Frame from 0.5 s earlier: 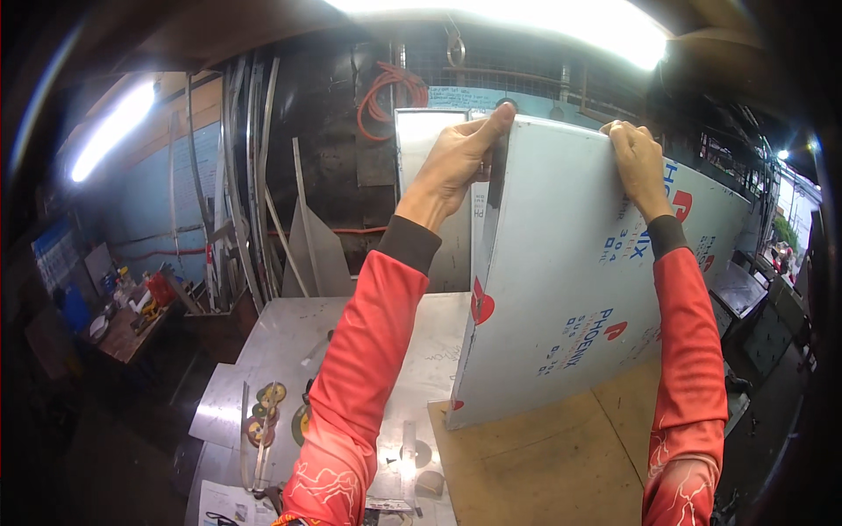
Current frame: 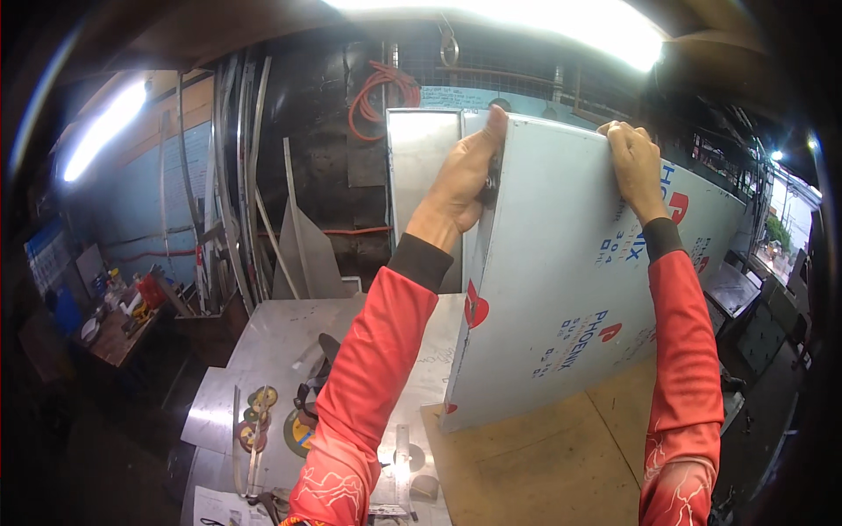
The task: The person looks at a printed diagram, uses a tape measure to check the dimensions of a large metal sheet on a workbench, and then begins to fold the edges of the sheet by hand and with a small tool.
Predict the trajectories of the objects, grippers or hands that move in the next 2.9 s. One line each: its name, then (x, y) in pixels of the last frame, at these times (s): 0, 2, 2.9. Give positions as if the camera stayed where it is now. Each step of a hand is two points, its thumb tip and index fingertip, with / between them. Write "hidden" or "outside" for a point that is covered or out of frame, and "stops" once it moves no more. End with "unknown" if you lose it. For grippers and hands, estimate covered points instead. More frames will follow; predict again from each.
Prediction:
strip of protective plastic film: (489, 181) (462, 251) (475, 235)
left hand: (498, 108)/(528, 139) (463, 210)/(472, 199) (463, 219)/(467, 229)

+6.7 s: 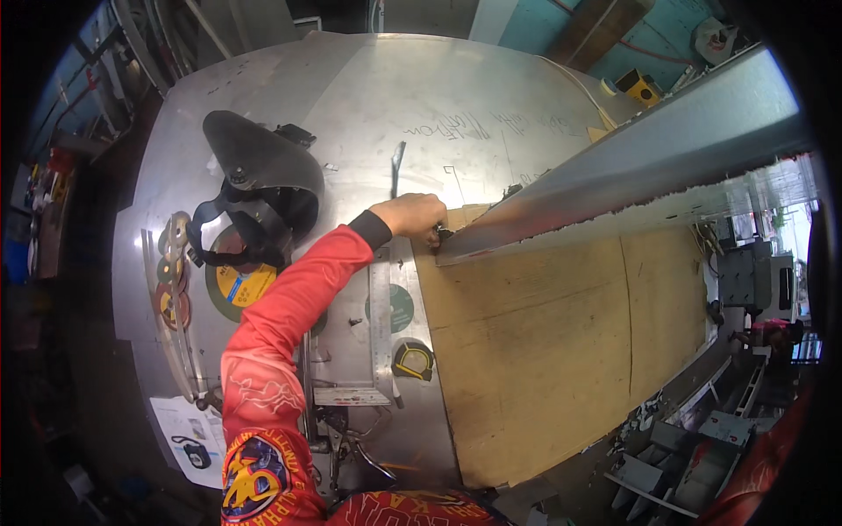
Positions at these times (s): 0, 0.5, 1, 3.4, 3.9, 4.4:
large film-covered metal sheet: hidden hidden (721, 113) hidden hidden (752, 193)
strip of protective plastic film: (438, 234) (554, 77) hidden hidden hidden hidden
strip of protective plastic film: hidden hidden hidden (427, 269) (521, 140) hidden
left hand: (431, 236)/(438, 228) (530, 42)/(527, 41) unknown

